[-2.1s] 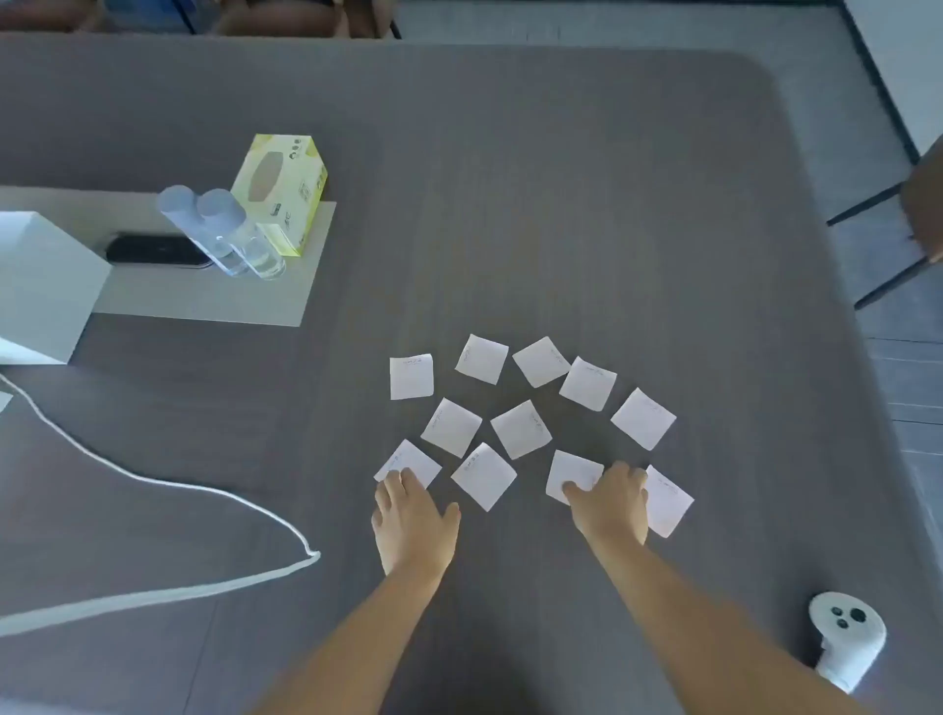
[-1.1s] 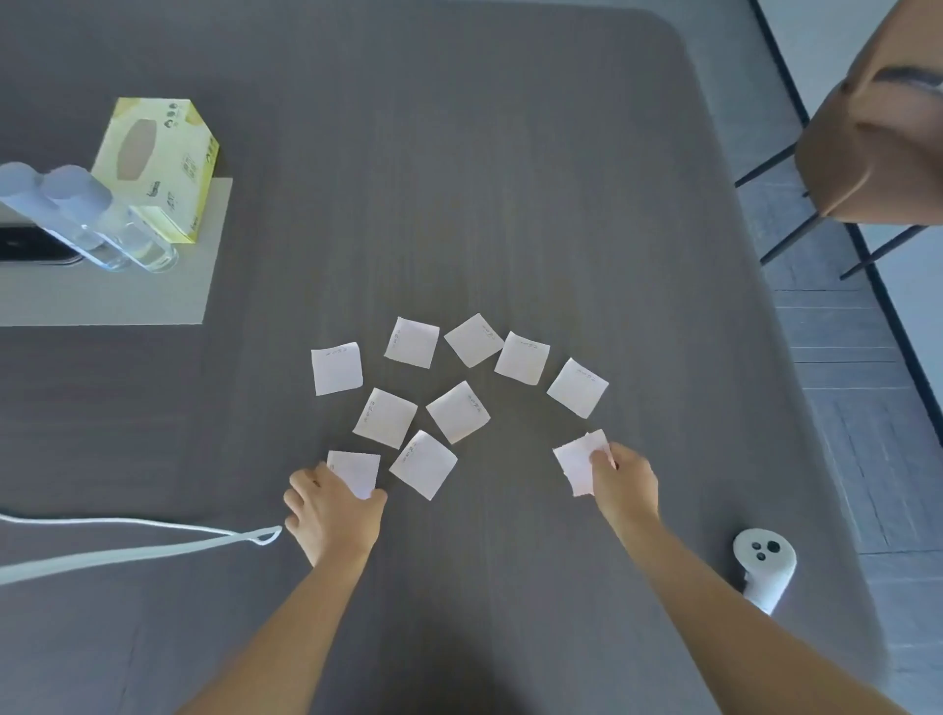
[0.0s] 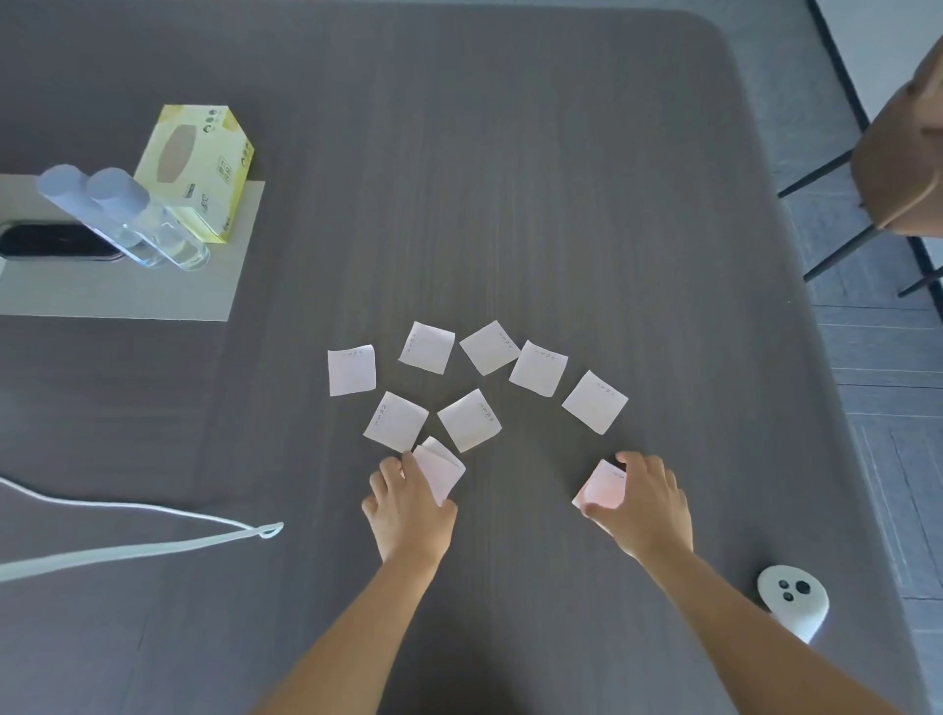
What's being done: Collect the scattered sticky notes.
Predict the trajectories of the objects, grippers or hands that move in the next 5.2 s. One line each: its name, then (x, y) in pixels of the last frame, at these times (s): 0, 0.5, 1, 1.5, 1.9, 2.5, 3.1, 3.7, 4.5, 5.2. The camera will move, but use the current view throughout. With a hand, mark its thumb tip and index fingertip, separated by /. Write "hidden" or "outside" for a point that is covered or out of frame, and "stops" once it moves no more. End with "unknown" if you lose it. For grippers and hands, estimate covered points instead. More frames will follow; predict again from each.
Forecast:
pink sticky note: (435, 473) (442, 463) (444, 470) (445, 470) (420, 417) (420, 416) (391, 380) (380, 364) (388, 392) (428, 354)
pink sticky note: (603, 488) (588, 450) (583, 408) (557, 422) (502, 395) (470, 432) (525, 394) (537, 377) (555, 374) (494, 351)
left hand: (444, 500)/(410, 461) (450, 488)/(417, 451) (460, 490)/(422, 457) (421, 473)/(430, 469) (402, 425)/(397, 411) (403, 436)/(403, 415) (370, 390)/(372, 363) (384, 371)/(331, 362) (362, 403)/(370, 400) (433, 363)/(392, 368)
right hand: (584, 506)/(619, 463) (617, 436)/(609, 435) (579, 420)/(602, 391) (577, 409)/(567, 413) (520, 385)/(529, 391) (474, 435)/(490, 423) (538, 394)/(554, 401) (526, 375)/(550, 352) (564, 372)/(564, 376) (486, 359)/(520, 346)

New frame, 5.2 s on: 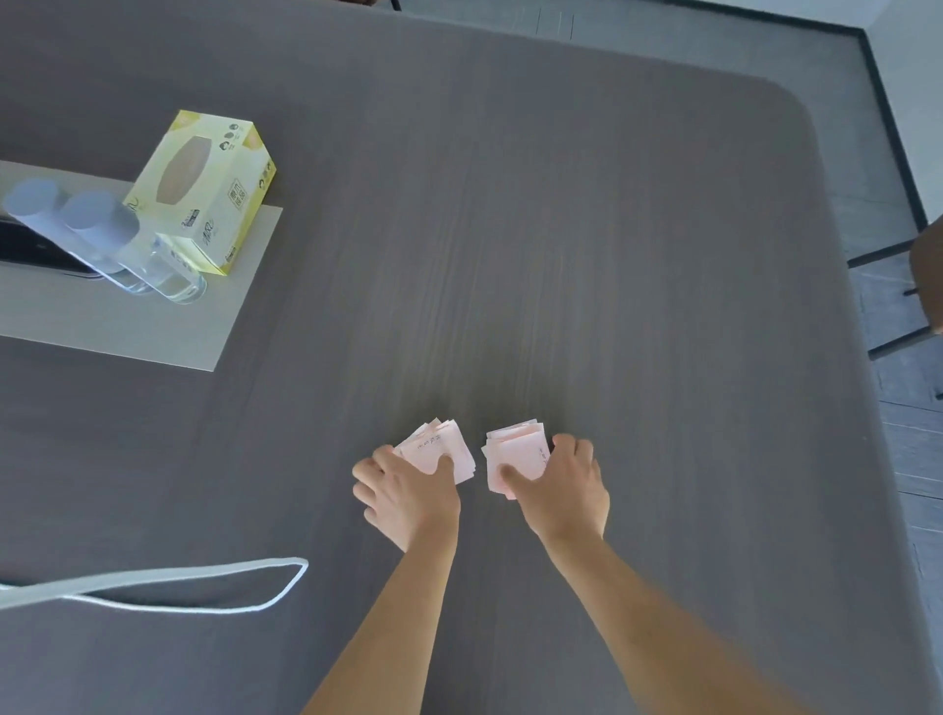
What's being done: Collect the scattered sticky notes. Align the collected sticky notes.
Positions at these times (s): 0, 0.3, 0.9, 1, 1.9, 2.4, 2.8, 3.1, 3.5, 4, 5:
pink sticky note: (519, 458) (508, 464) (518, 540) (520, 550) (549, 555) (541, 566) (547, 564) (544, 565) (542, 556) (567, 574) (766, 476)
left hand: (445, 462)/(396, 460) (437, 461)/(417, 436) (489, 528)/(499, 531) (490, 550)/(504, 548) (551, 550)/(561, 547) (520, 533)/(545, 560) (528, 540)/(549, 561) (518, 535)/(543, 563) (516, 522)/(542, 553) (532, 556)/(545, 559) (736, 461)/(743, 449)
right hand: (509, 470)/(550, 455) (512, 466)/(537, 464) (521, 531)/(525, 524) (517, 539)/(532, 512) (573, 578)/(558, 554) (571, 559)/(551, 551) (575, 567)/(551, 545) (549, 568)/(544, 559) (561, 567)/(548, 555) (597, 586)/(592, 586) (795, 483)/(796, 478)

